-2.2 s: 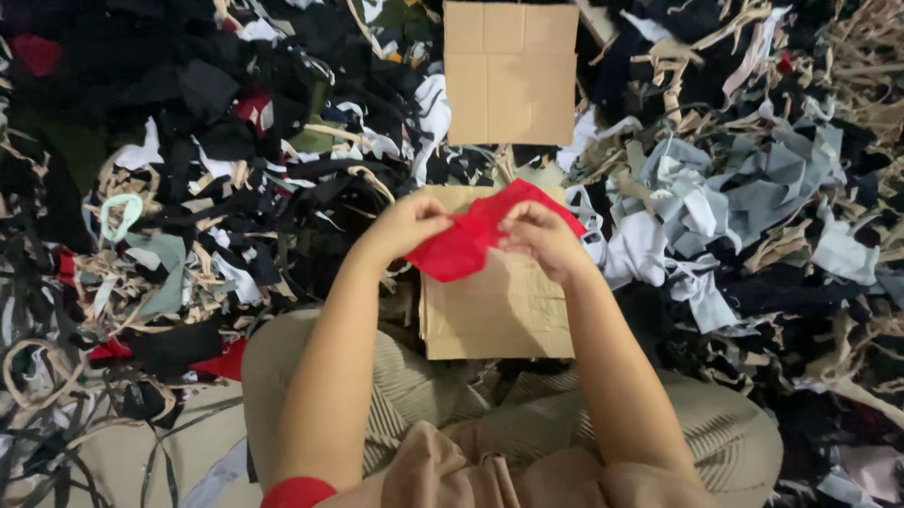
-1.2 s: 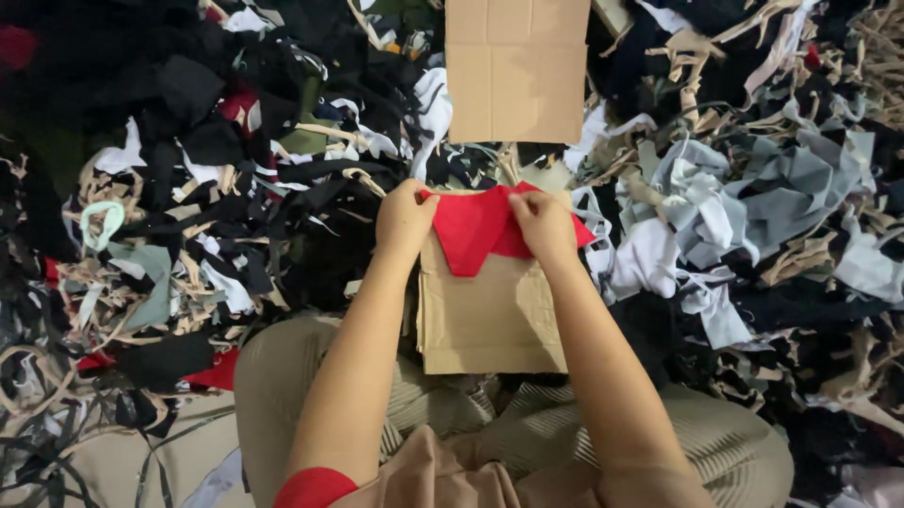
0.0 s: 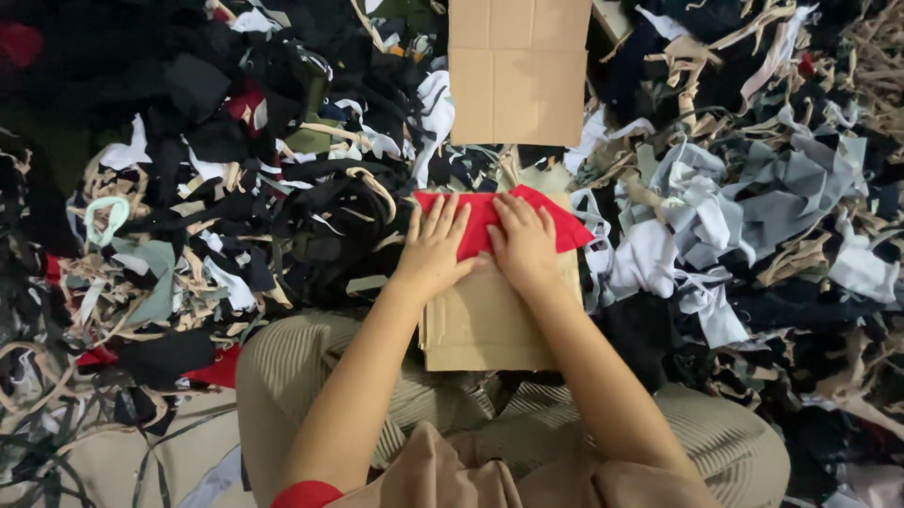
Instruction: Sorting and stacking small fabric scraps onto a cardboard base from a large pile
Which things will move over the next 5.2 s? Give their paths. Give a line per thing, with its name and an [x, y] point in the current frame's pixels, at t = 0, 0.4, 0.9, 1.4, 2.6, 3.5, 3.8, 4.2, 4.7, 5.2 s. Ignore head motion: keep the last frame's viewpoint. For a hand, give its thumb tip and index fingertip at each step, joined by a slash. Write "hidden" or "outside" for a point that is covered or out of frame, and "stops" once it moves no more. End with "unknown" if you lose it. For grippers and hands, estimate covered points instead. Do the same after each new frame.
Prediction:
bright red fabric scrap: [487, 222] [513, 220] [505, 214] stops
wide black fabric scrap: hidden hidden hidden [738, 397] [496, 254] [499, 272] [506, 270] stops
white fabric scrap: [644, 260] [644, 260] [644, 260] [644, 260] [644, 260] [644, 260] [644, 260] [644, 260] [644, 260] [705, 263]
left hand: [478, 263]/[467, 206] [522, 270]/[517, 223] [658, 315]/[665, 298] [627, 268]/[619, 248] [428, 249]/[415, 241] [424, 268]/[407, 254] [493, 296]/[474, 251] [493, 298]/[476, 250] [645, 328]/[655, 299] [696, 298]/[675, 297]
right hand: [492, 227]/[495, 201] [647, 278]/[659, 275] [725, 336]/[744, 324] [780, 329]/[782, 288] [580, 259]/[586, 257] [578, 264]/[595, 255] [505, 294]/[536, 252] [512, 289]/[542, 251] [658, 316]/[665, 302] [737, 268]/[726, 273]

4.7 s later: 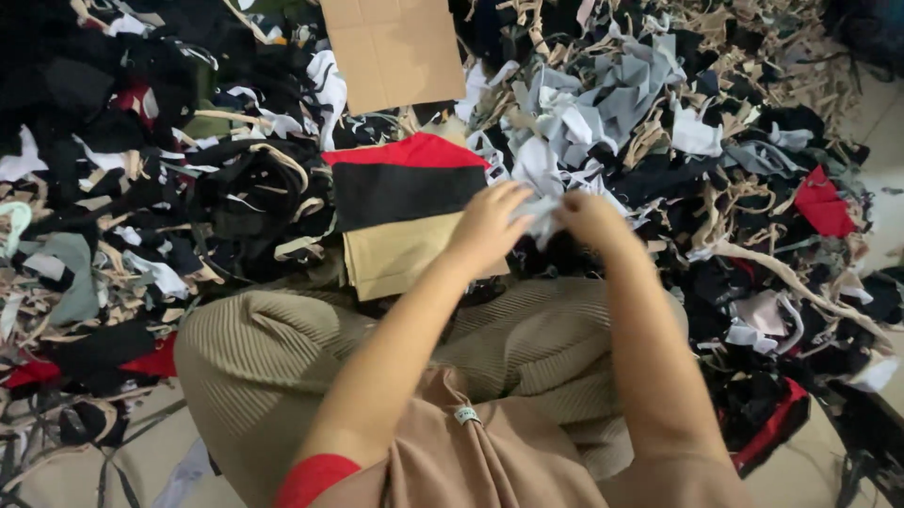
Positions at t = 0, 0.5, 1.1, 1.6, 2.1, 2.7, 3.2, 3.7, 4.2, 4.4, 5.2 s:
white fabric scrap: [538, 172] [560, 141] [606, 114] [606, 114] [606, 114] hidden hidden hidden hidden hidden hidden
bunch of grey fabric scraps: [600, 99] [600, 99] [600, 99] [600, 99] [600, 99] [586, 114] [567, 186] [613, 125] [615, 68] stops
small black fabric scrap: hidden hidden hidden [597, 181] [662, 144] hidden hidden hidden hidden hidden hidden
black fabric piece: hidden hidden hidden hidden hidden hidden hidden [683, 145] [811, 136] [699, 182] [633, 143]
left hand: [535, 216]/[536, 189] [556, 170]/[549, 182] [554, 161]/[539, 138] [537, 179]/[540, 173] [618, 179]/[604, 119] [553, 193]/[558, 177] [586, 226]/[592, 206] [580, 156]/[570, 121] [568, 151]/[573, 137] [562, 151]/[577, 140] [629, 99]/[632, 92]
right hand: [550, 211]/[556, 201] [580, 138]/[576, 145] [587, 178]/[586, 166] [627, 168]/[629, 160] [720, 96]/[713, 100] [566, 197]/[568, 199] [632, 178]/[657, 192] [704, 158]/[702, 172] [871, 132]/[878, 120] [743, 162]/[782, 140] [662, 148]/[659, 127]

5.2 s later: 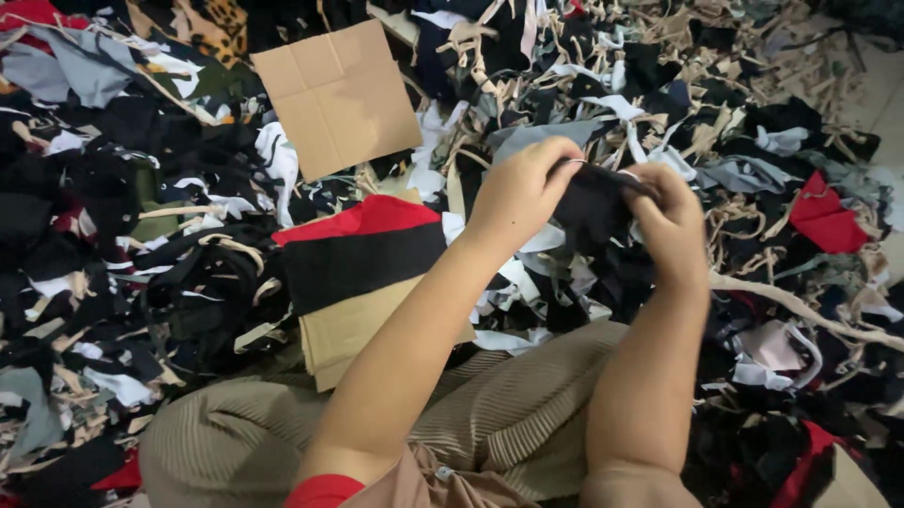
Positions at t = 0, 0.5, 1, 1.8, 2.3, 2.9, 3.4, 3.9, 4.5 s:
black fabric piece: [596, 200] [601, 200] [581, 219] hidden hidden hidden hidden hidden hidden
tangle of beige strips and black scraps: [756, 268] [756, 268] [756, 268] [740, 249] [789, 172] [708, 173] stops
narrow black fabric scrap: hidden hidden hidden hidden hidden hidden hidden [635, 197] [466, 256]
left hand: [578, 163]/[582, 153] [551, 156]/[551, 156] [543, 191]/[531, 183] [527, 250]/[527, 234] [533, 232]/[534, 206] [574, 231]/[568, 197] [581, 241]/[580, 220] [608, 192]/[624, 172] [404, 252]/[421, 232]
right hand: [633, 197]/[626, 176] [660, 197]/[668, 193] [654, 206]/[658, 203] [696, 276]/[780, 235] [869, 166]/[871, 193] [749, 212]/[745, 184] [674, 215]/[679, 191] [642, 216]/[638, 194] [567, 259]/[568, 251]

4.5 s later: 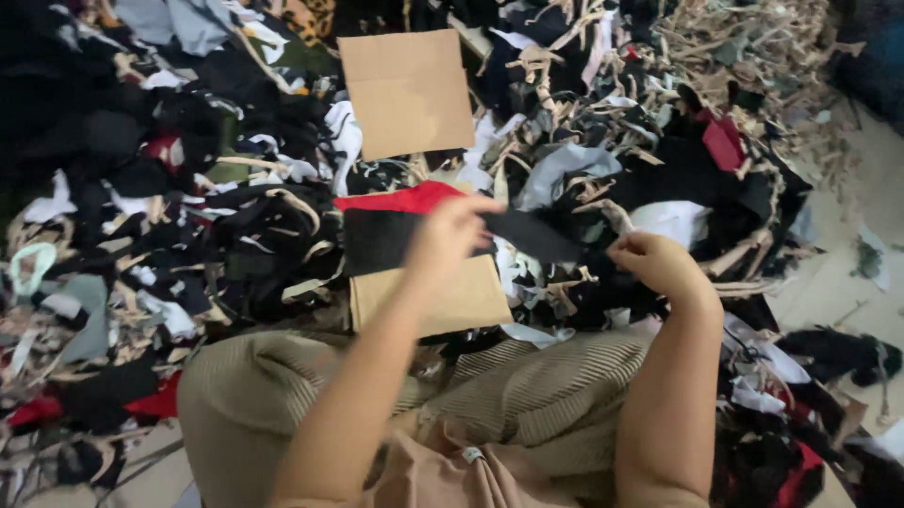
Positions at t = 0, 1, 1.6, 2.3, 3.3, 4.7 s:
maroon triangular fabric scrap: [722, 141] [692, 208] [686, 197] [459, 261] [422, 281] [445, 285]
left hand: [477, 223]/[498, 207] [635, 247]/[632, 213] [646, 248]/[641, 248] [450, 276]/[447, 263] [372, 258]/[366, 243] [430, 327]/[430, 322]
right hand: [611, 257]/[610, 253] [684, 269]/[678, 247] [708, 204]/[718, 197] [465, 264]/[473, 247] [485, 262]/[483, 256] [498, 262]/[497, 247]

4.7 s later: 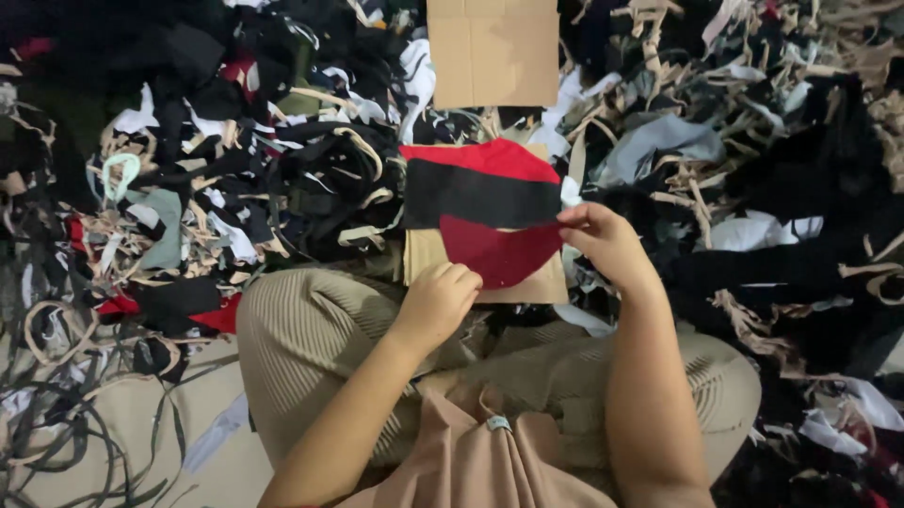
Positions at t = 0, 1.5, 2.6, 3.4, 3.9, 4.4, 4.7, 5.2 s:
maroon triangular fabric scrap: [497, 250] [558, 228] [523, 249] [492, 261] [481, 247] [479, 243] [481, 245] [488, 249]
left hand: [476, 291]/[477, 286] [529, 227]/[517, 220] [486, 269]/[488, 252] [442, 241]/[444, 229] [408, 229]/[411, 226] [404, 215]/[403, 216] [407, 214]/[403, 213] [445, 228]/[447, 222]
right hand: [558, 234]/[560, 217] [598, 220]/[598, 220] [546, 271]/[549, 249] [535, 228]/[532, 207] [514, 222]/[524, 201] [524, 242]/[536, 215] [522, 244]/[534, 216] [520, 234]/[508, 223]

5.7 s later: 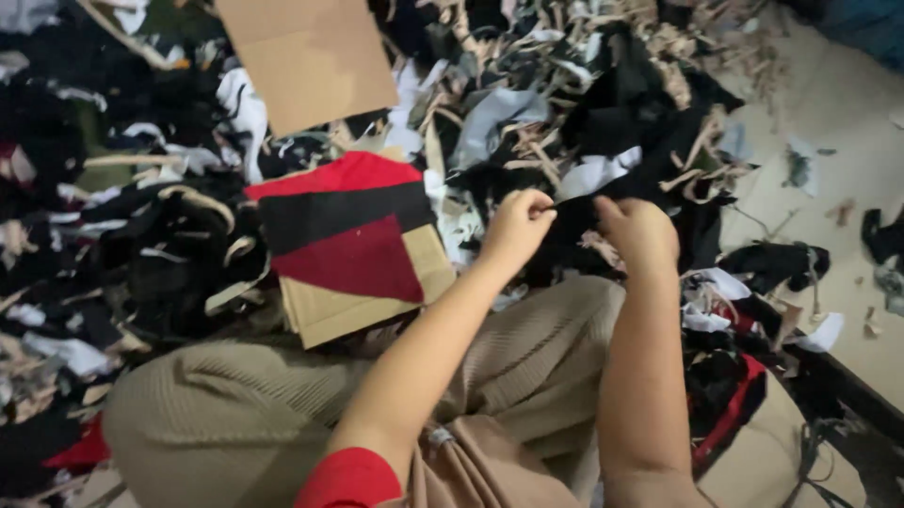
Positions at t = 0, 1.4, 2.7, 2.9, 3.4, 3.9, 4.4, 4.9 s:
long black fabric strip: [573, 219] [406, 278] [370, 247] [373, 246] [366, 245] [356, 254] [354, 251] [361, 247]
left hand: [552, 215]/[548, 203] [456, 241]/[454, 227] [280, 250]/[271, 244] [279, 250]/[270, 247] [278, 249]/[265, 246] [273, 262]/[258, 246] [269, 262]/[256, 246] [300, 259]/[301, 250]
right hand: [593, 204]/[604, 213] [461, 220]/[433, 176] [451, 222]/[457, 211] [461, 220]/[464, 212] [443, 214]/[452, 200] [427, 230]/[436, 227] [432, 227]/[444, 226] [412, 231]/[413, 226]

